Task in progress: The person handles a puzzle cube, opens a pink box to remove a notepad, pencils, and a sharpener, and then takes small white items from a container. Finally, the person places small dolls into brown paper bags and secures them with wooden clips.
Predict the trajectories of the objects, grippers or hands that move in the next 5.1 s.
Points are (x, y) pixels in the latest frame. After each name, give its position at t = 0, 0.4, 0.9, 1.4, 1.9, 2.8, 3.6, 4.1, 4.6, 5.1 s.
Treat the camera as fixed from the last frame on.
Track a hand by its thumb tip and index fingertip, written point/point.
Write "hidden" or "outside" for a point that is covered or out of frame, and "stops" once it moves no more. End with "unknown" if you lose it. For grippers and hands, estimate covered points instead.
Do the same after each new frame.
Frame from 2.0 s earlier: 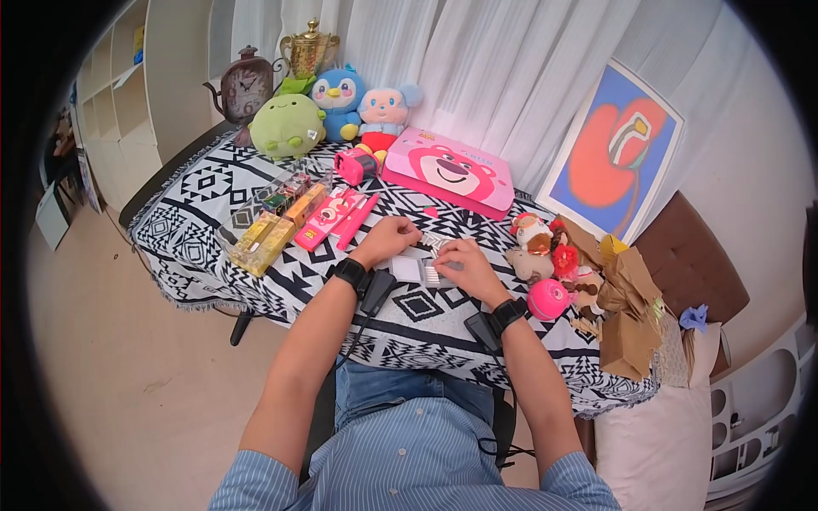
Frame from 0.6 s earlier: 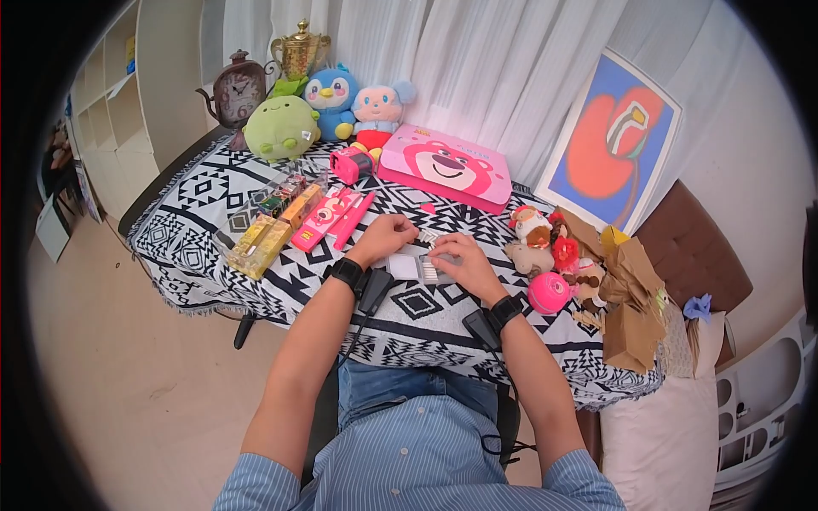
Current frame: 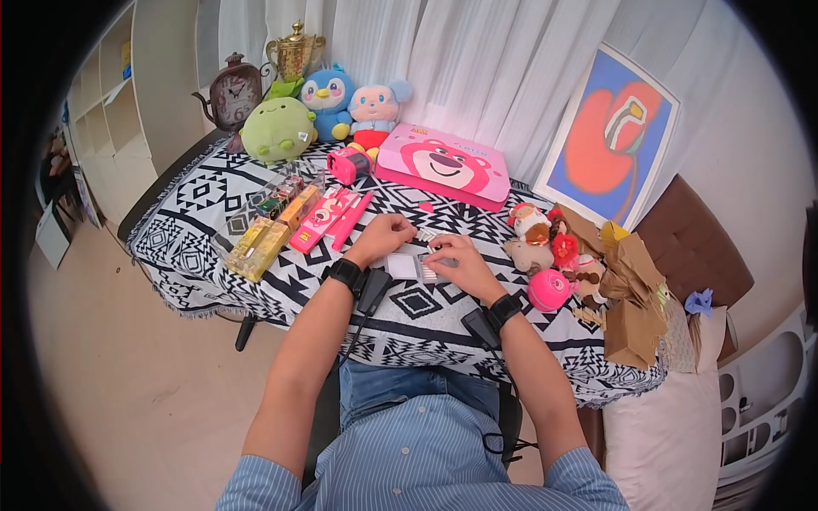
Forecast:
small white stick: hidden hidden hidden hidden (450, 243) (430, 261) (430, 260) hidden hidden hidden
right hand: (431, 268)/(427, 263) (432, 267)/(429, 262) (449, 252)/(447, 244) (455, 250)/(455, 235) (456, 250)/(458, 243) (438, 263)/(440, 257) (436, 268)/(437, 262) (446, 254)/(444, 249) (449, 248)/(450, 241) (448, 250)/(449, 242)

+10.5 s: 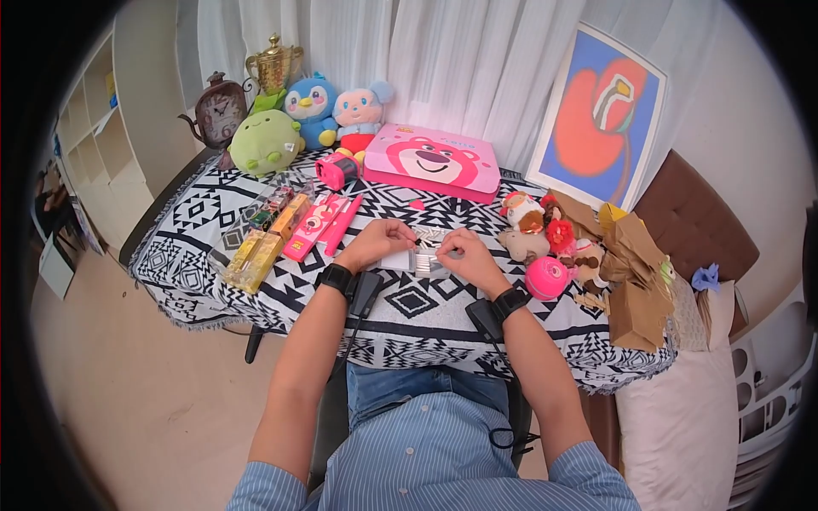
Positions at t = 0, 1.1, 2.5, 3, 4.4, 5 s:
small white stick: hidden hidden (448, 234) (435, 249) (428, 258) hidden
right hand: (440, 259)/(441, 256) (437, 259)/(440, 249) (453, 239)/(454, 235) (443, 253)/(442, 246) (436, 262)/(437, 258) (445, 247)/(448, 240)

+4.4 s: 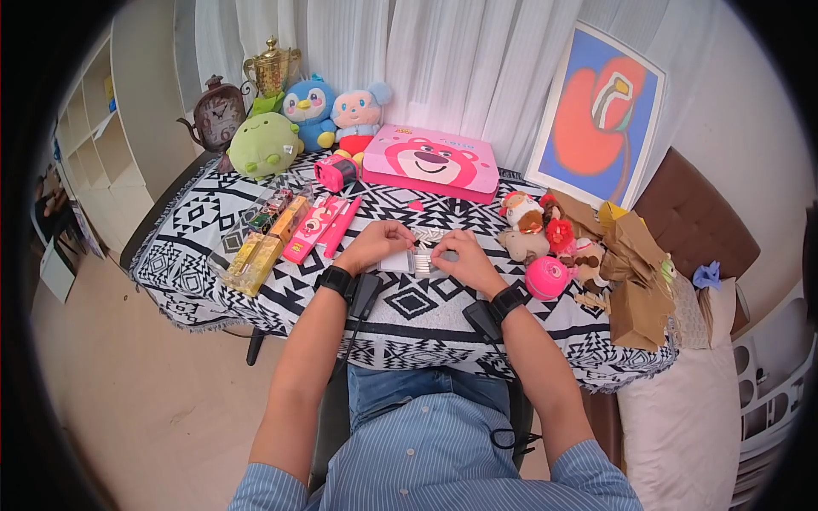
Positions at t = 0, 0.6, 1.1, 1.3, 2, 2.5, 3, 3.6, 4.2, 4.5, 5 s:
left hand: (410, 245)/(413, 242) (395, 222)/(396, 220) (402, 231)/(401, 230) (405, 238)/(403, 234) (419, 244)/(417, 238) (426, 254)/(420, 249) (441, 269)/(437, 265) (444, 272)/(437, 267) (433, 249)/(426, 245) (407, 231)/(402, 227) (411, 248)/(412, 238)
right hand: (435, 263)/(436, 259) (444, 248)/(447, 241) (446, 255)/(447, 253) (450, 260)/(449, 257) stops

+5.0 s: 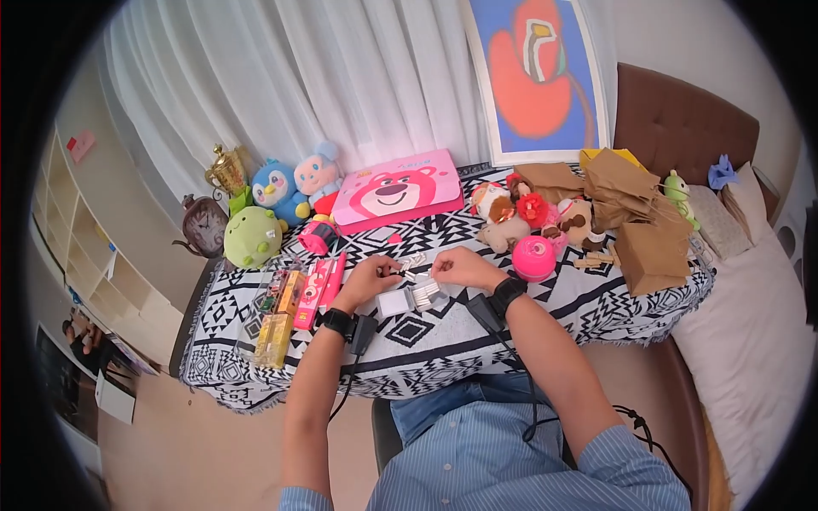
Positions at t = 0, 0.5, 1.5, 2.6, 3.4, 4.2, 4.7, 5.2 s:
small white stick: (403, 273) (391, 270) (404, 274) (429, 288) (429, 293) (431, 289) hidden hidden
right hand: (436, 279)/(435, 277) (436, 277)/(435, 276) (411, 277)/(411, 271) (440, 291)/(438, 287) (439, 298)/(439, 288) (439, 290)/(438, 279) (438, 292)/(434, 275) (434, 285)/(431, 272)

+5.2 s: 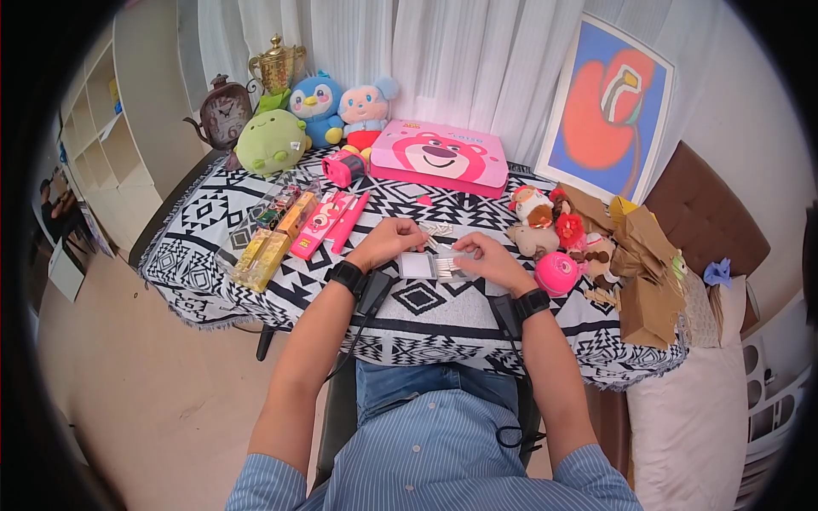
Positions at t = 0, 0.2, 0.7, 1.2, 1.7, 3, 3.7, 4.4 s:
small white stick: hidden (448, 247) (451, 246) (451, 266) (451, 268) hidden hidden hidden
right hand: (459, 262)/(458, 248) (468, 244)/(467, 238) (462, 249)/(461, 244) (459, 272)/(461, 266) (460, 275)/(461, 269) (463, 270)/(457, 257) (460, 265)/(458, 253) (447, 248)/(454, 246)

